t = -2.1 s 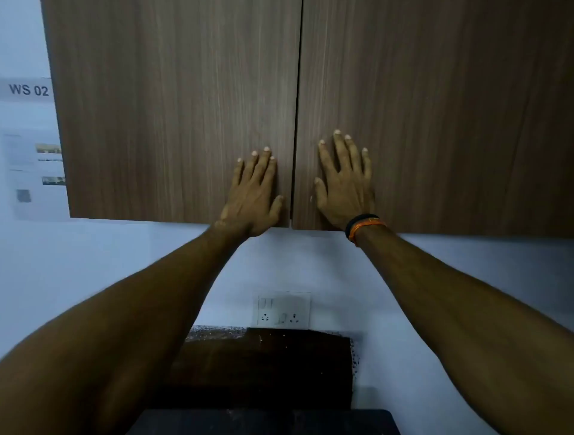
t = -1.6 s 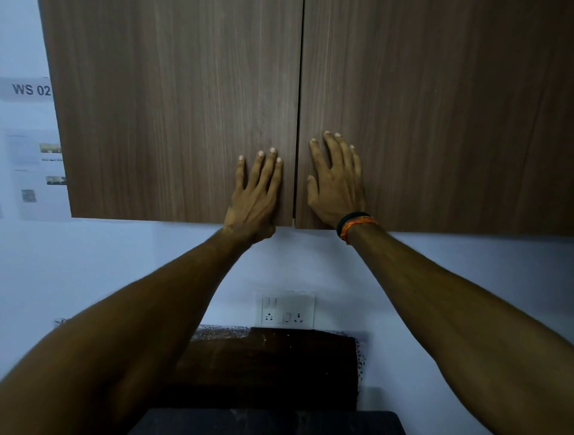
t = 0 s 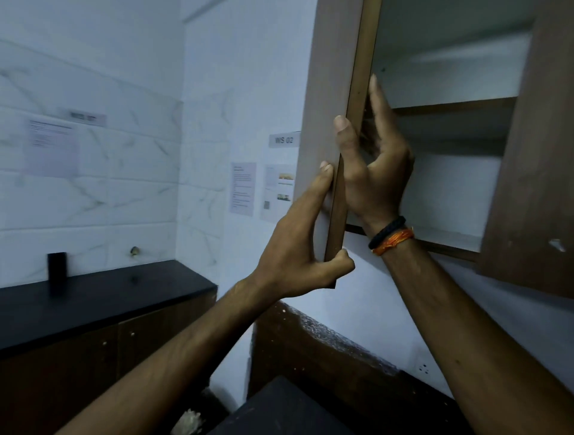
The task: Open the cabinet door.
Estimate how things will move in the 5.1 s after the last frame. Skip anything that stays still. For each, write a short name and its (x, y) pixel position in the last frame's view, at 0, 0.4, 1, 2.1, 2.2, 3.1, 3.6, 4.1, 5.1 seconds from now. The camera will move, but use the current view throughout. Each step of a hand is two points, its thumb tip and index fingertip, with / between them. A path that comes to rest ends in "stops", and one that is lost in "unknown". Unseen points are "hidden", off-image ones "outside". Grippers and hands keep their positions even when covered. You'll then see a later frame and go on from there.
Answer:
wooden cabinet door: (334, 126) (279, 102) (234, 110) (208, 129) stops
wooden cabinet door: (538, 161) (538, 161) (538, 161) (538, 161) (538, 161) outside outside outside hidden
left hand: (342, 249)/(326, 170) (245, 231)/(231, 160) (170, 213)/(141, 160) (232, 230)/(232, 196) (256, 234)/(261, 207) (492, 241)/(476, 217) (498, 255)/(498, 251) (547, 281)/(564, 264) unknown
right hand: (343, 120)/(375, 87) (256, 122)/(273, 88) (190, 192)/(186, 145) (258, 206)/(256, 190) (286, 203)/(286, 199) (505, 216)/(511, 176) (474, 206)/(525, 160) (513, 216)/outside unknown

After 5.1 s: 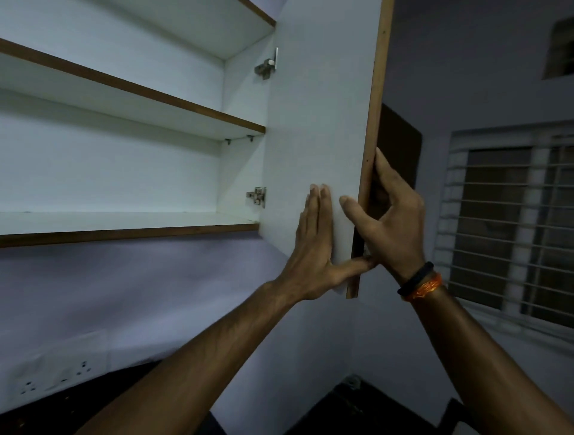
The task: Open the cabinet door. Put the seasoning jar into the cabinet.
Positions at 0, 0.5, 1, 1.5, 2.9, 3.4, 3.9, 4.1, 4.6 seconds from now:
wooden cabinet door: (318, 139) (347, 139) (352, 144) (352, 150) (253, 239) hidden hidden hidden hidden
left hand: (376, 258)/(325, 190) (384, 257)/(374, 214) (372, 274)/(375, 233) (353, 279)/(362, 240) outside/(22, 429) outside outside outside outside
right hand: (346, 196)/(380, 148) (401, 206)/(421, 164) (392, 233)/(408, 198) (379, 240)/(402, 199) outside/(45, 432) outside outside outside outside

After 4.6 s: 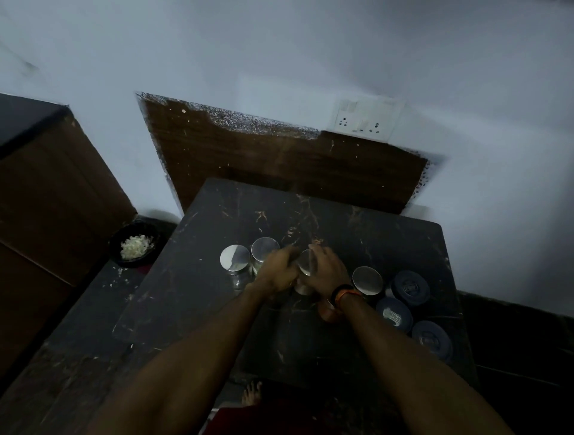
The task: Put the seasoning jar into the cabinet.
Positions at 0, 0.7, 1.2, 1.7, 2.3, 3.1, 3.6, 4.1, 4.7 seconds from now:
glass jar labeled cinnamon: (306, 271) (324, 201) (350, 176) (355, 166) (372, 34) outside outside outside outside
left hand: (296, 262)/(299, 258) (301, 198)/(318, 205) (355, 201)/(334, 176) (352, 192)/(335, 149) (371, 68)/outside outside outside outside outside
right hand: (297, 276)/(311, 244) (336, 204)/(343, 165) (354, 162)/(354, 158) (373, 148)/(350, 146) outside outside outside outside outside

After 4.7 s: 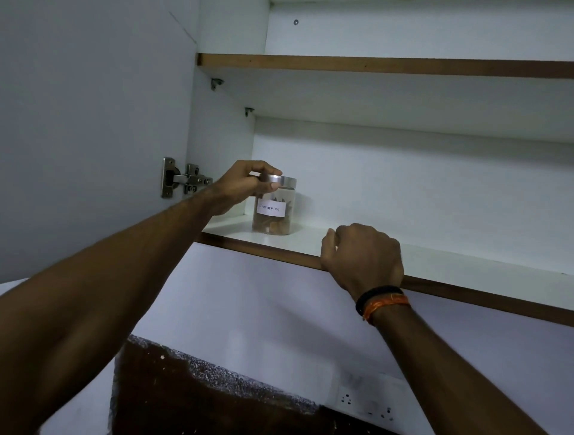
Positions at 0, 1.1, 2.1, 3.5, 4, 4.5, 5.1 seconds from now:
left hand: (274, 185)/(278, 180) (271, 187)/(274, 180) (273, 200)/(274, 184) outside outside outside outside
right hand: (336, 232)/(345, 257) (334, 238)/(343, 257) (329, 231)/(344, 255) outside outside outside outside

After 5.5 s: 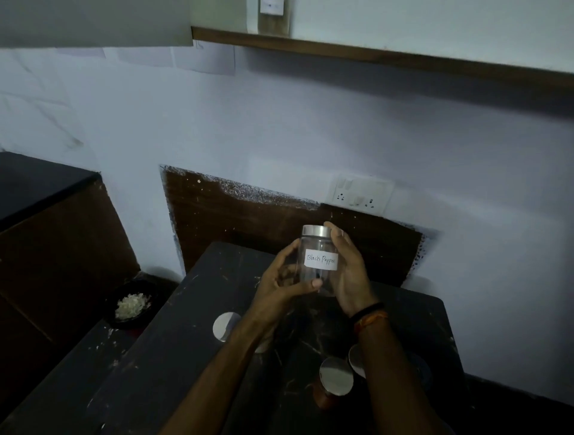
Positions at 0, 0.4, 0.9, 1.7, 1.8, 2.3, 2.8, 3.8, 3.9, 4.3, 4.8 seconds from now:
glass jar labeled black pepper: (318, 258) (334, 162) (344, 64) outside outside (314, 5) (309, 8) stops
left hand: (318, 285)/(302, 242) (331, 188)/(315, 139) (344, 16)/(334, 24) outside outside outside outside outside outside (315, 3)/outside (299, 41)/(304, 25)
right hand: (332, 233)/(326, 225) (347, 128)/(339, 130) (366, 5)/(357, 6) outside/(373, 27) (367, 16)/(371, 40) (370, 25)/(378, 43) (372, 23)/(378, 42) (370, 24)/(375, 45) (372, 25)/(376, 44) (371, 19)/(375, 46) (347, 62)/(353, 49)

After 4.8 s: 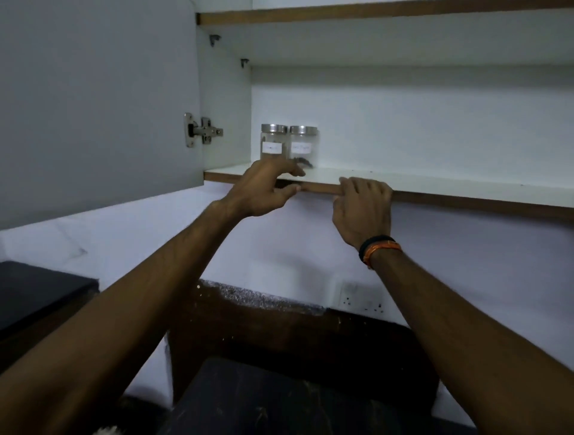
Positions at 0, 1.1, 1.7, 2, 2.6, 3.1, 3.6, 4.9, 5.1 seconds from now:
glass jar labeled fennel: hidden outside outside outside outside (329, 430) (352, 355) (364, 155) (355, 142)
left hand: (297, 187)/(300, 174) outside outside outside outside outside/(319, 427) (330, 367)/(338, 351) (370, 138)/(363, 118) (360, 127)/(352, 110)
right hand: (341, 198)/(344, 186) outside outside outside outside/(300, 419) (335, 404)/(329, 377) (358, 321)/(352, 308) (400, 110)/(374, 120) (388, 135)/(384, 151)

